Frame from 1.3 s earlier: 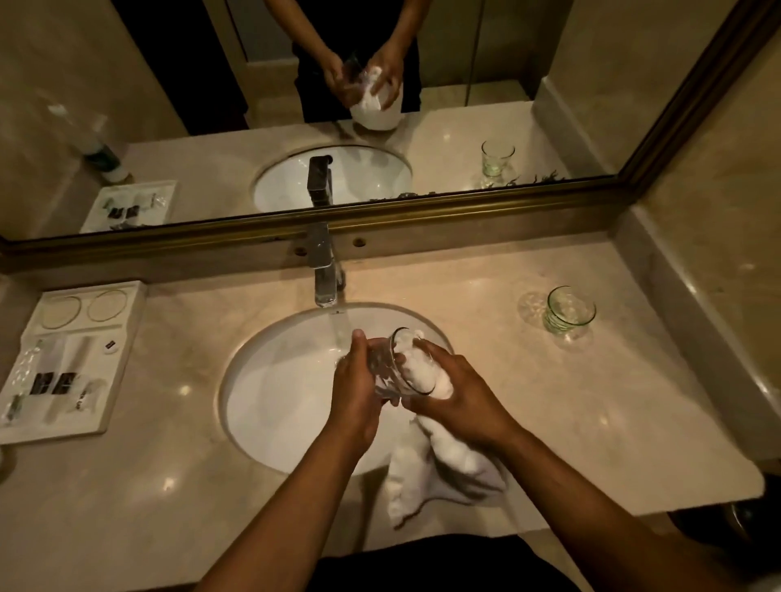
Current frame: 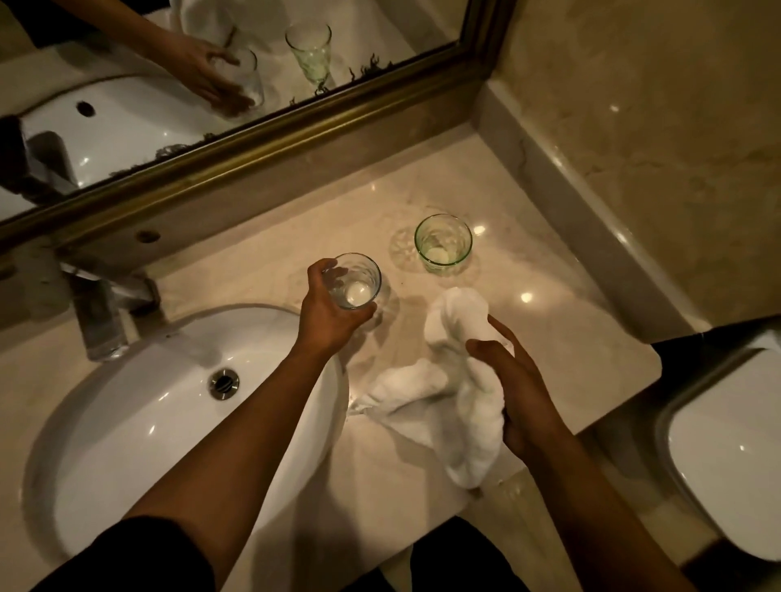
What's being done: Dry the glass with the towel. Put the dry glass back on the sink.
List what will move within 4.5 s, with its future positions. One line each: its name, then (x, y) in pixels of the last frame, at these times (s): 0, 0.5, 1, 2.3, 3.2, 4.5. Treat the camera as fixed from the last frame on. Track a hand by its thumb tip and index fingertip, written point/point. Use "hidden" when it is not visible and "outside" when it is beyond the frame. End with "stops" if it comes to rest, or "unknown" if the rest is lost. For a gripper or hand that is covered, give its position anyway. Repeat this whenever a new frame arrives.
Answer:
clear blue-rimmed glass: (353, 282) (355, 281) (355, 281) (355, 281) (347, 280) outside
green-tinted glass: (443, 243) (443, 243) (443, 243) (443, 243) (428, 249) outside
white towel: (448, 388) (459, 397) (470, 412) (443, 400) stops
left hand: (377, 310)/(334, 266) (349, 324)/(309, 296) (399, 418)/(408, 406) (368, 365)/(342, 344) (367, 309)/(325, 257) outside
right hand: (465, 341)/(457, 328) (505, 365)/(516, 391) (543, 372)/(536, 380) (452, 301)/(477, 261) (408, 279)/(443, 231) (5, 572)/outside

